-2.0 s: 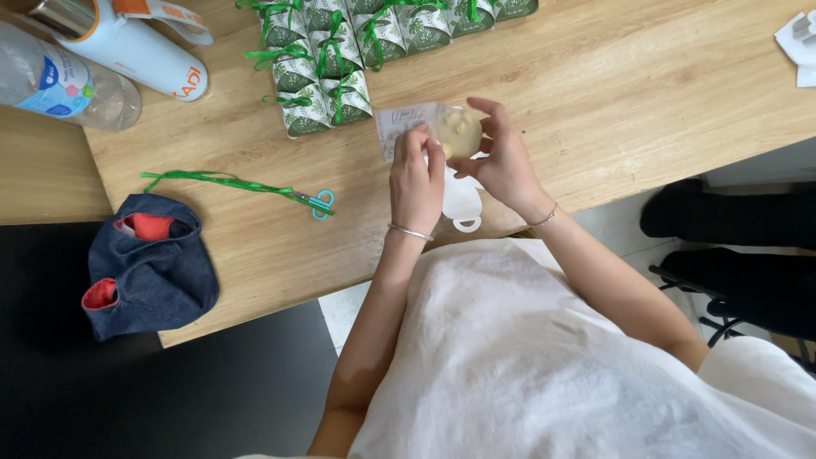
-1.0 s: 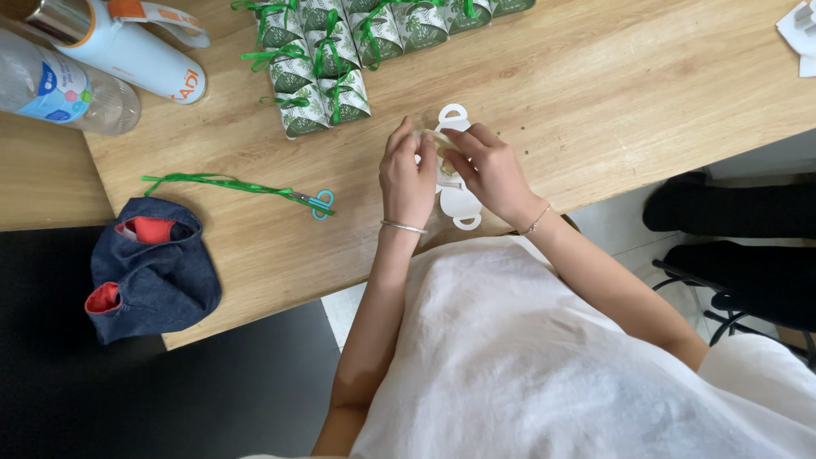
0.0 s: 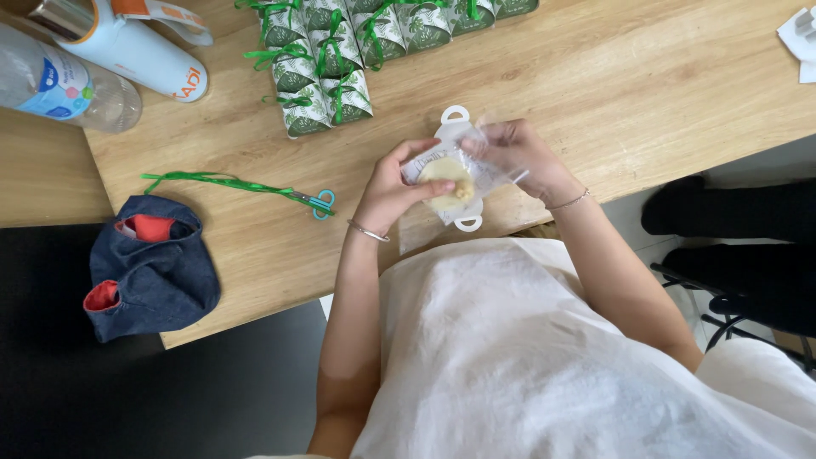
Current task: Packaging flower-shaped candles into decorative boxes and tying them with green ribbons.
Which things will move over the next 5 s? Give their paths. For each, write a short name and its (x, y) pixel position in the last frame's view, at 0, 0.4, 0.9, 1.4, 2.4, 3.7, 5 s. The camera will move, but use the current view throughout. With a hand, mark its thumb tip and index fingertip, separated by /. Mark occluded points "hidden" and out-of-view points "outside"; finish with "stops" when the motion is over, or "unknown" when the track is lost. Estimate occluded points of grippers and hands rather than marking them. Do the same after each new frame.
pale yellow flower candle: (446, 184) (454, 153) (461, 155) (465, 158) (474, 172) (473, 211) (458, 175)
clear printed plastic bag: (456, 172) (450, 134) (468, 136) (464, 146) (473, 162) (464, 215) (456, 175)
left hand: (448, 183)/(433, 137) (448, 155)/(437, 141) (441, 134)/(445, 150) (419, 116)/(445, 138) (486, 195)/(467, 117) (470, 214)/(461, 198) (451, 169)/(441, 151)
right hand: (477, 139)/(467, 139) (488, 126)/(499, 86) (501, 128)/(511, 103) (492, 126)/(530, 49) (503, 129)/(499, 126) (468, 230)/(461, 190) (453, 185)/(480, 169)

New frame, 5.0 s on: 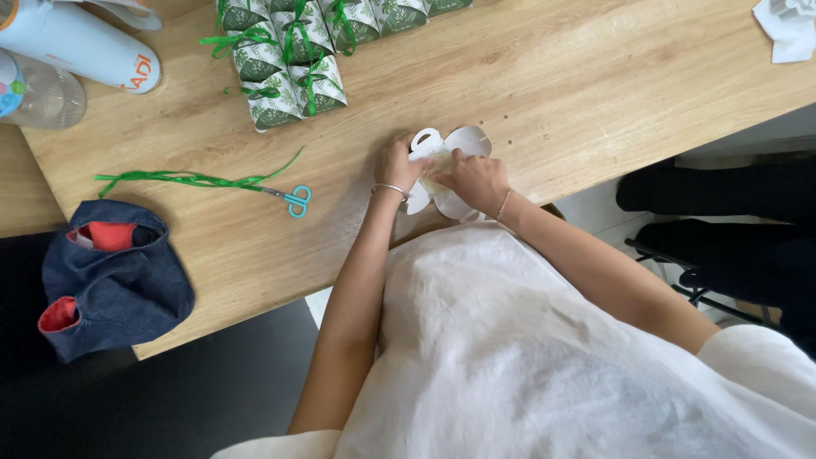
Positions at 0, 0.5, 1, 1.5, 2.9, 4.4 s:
green and white paper gift box: (445, 171) (446, 172) (442, 171) (428, 164) stops
left hand: (432, 162)/(422, 144) (433, 158)/(423, 142) (427, 161)/(429, 147) (406, 189)/(396, 159) (438, 168)/(434, 149) (430, 166)/(424, 154)
right hand: (434, 178)/(462, 161) (478, 212)/(465, 201) (449, 174)/(436, 172) (437, 167)/(438, 162) (451, 165)/(443, 145) (438, 171)/(430, 148)

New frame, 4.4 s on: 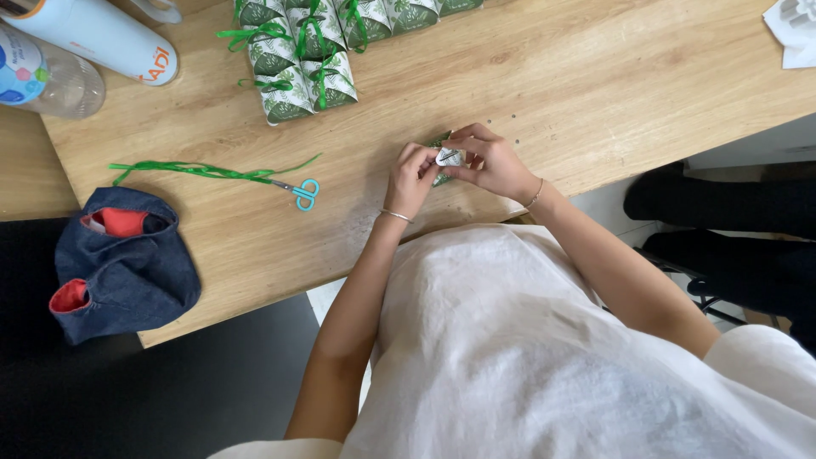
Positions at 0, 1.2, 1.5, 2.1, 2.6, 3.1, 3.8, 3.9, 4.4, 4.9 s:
green and white paper gift box: (445, 159) (432, 160) (434, 163) (428, 161) (422, 159) (414, 141) (414, 141) (414, 141) (429, 134) (442, 130)
green ribbon: (227, 173) (227, 173) (227, 173) (227, 173) (227, 177) (208, 169) (304, 139) (381, 174) (461, 198) (454, 195)
left hand: (441, 165)/(436, 152) (430, 162)/(419, 154) (429, 162)/(413, 157) (300, 170)/(291, 175) (272, 173)/(272, 180) (299, 182)/(293, 176) (307, 144)/(305, 146) (369, 154)/(367, 153) (406, 130)/(407, 125) (437, 131)/(443, 115)
right hand: (450, 170)/(444, 146) (452, 163)/(445, 163) (449, 163)/(445, 162) (447, 159)/(440, 155) (445, 158)/(443, 146) (475, 156)/(474, 141) (480, 141)/(475, 134) (455, 147)/(446, 139) (457, 155)/(455, 155) (452, 131)/(454, 133)

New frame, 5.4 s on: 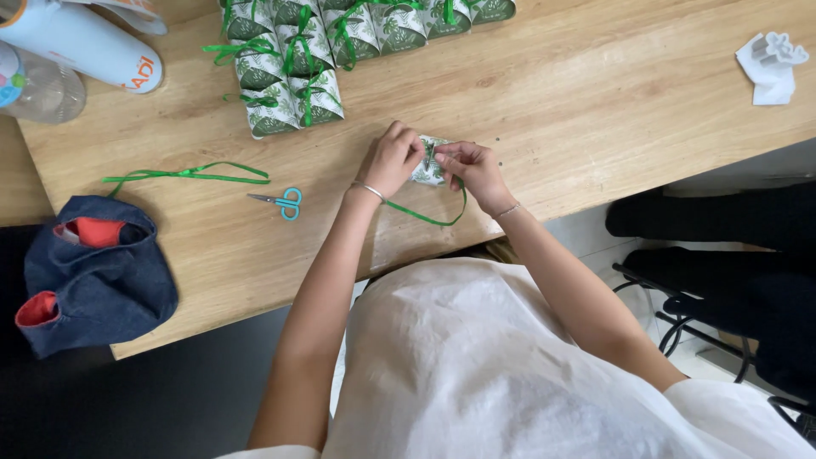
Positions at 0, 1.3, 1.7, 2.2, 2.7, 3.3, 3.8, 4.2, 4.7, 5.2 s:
green and white paper gift box: (430, 161) (438, 182) (465, 200) (480, 198) (482, 191) (482, 191) (482, 191) (473, 186) (479, 179) (481, 172)
green ribbon: (446, 222) (451, 170) (471, 175) (486, 168) (485, 172) (481, 170) (470, 168) (464, 181) (473, 174) (479, 168)
left hand: (419, 152)/(415, 149) (445, 151)/(444, 146) (475, 157)/(460, 129) (489, 176)/(483, 164) (471, 168)/(467, 167) (472, 163)/(466, 163) (442, 175)/(439, 176) (398, 216)/(393, 222) (397, 220)/(391, 227) (423, 195)/(392, 179)
right hand: (441, 158)/(439, 157) (476, 141)/(467, 143) (481, 143)/(489, 128) (492, 162)/(493, 149) (492, 181)/(472, 154) (498, 167)/(487, 160) (501, 159)/(500, 165) (536, 136)/(532, 141) (548, 120)/(549, 126) (547, 133)/(563, 100)

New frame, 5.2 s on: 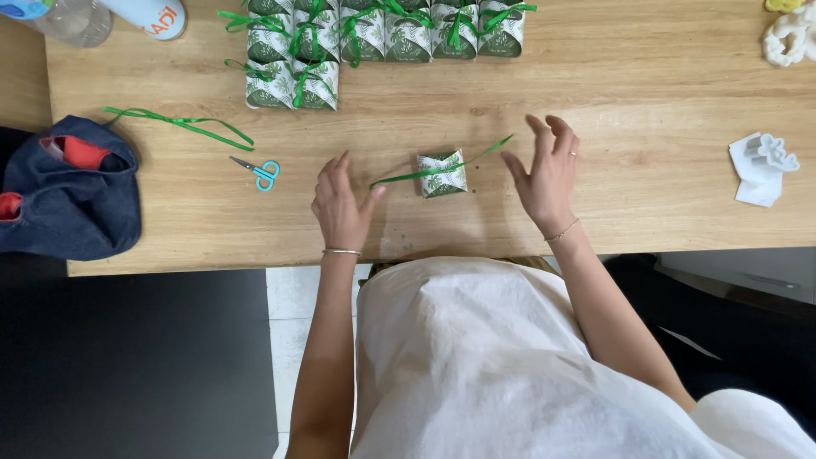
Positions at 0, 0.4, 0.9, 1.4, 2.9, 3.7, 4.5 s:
left hand: (381, 183)/(355, 160) (432, 180)/(426, 175) (426, 171)/(430, 175) (435, 167)/(433, 162) (435, 172)/(431, 165) (433, 167)/(432, 162) (437, 165)/(431, 154)
right hand: (509, 150)/(529, 122) (459, 178)/(457, 168) (479, 160)/(473, 167) (455, 152)/(449, 155) (444, 156)/(441, 158) (445, 152)/(444, 156) (448, 151)/(444, 155)

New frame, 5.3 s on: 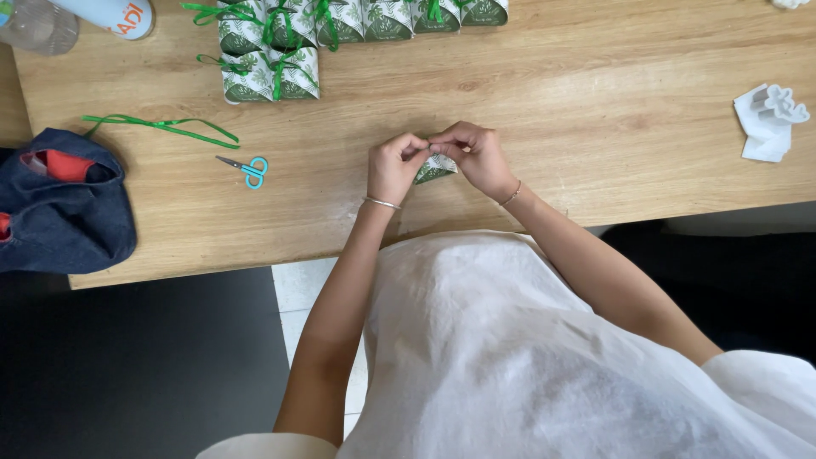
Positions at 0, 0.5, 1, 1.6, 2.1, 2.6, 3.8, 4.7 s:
green and white paper gift box: (433, 163) (433, 163) (433, 163) (433, 163) (424, 167) (426, 170) (411, 172) (348, 78)
green ribbon: (430, 150) (434, 150) (435, 155) (431, 165) (428, 164) (427, 169) (409, 160) (353, 66)
left hand: (427, 149)/(422, 145) (427, 155)/(427, 151) (431, 162)/(431, 155) (426, 156)/(421, 154) (435, 169)/(426, 159) (418, 163)/(415, 158) (382, 201)/(378, 196) (343, 258)/(343, 256)
right hand: (434, 149)/(430, 140) (439, 140)/(436, 139) (438, 144)/(436, 142) (436, 144)/(431, 146) (430, 155)/(430, 159) (424, 152)/(435, 160) (429, 169)/(427, 159) (367, 75)/(372, 70)

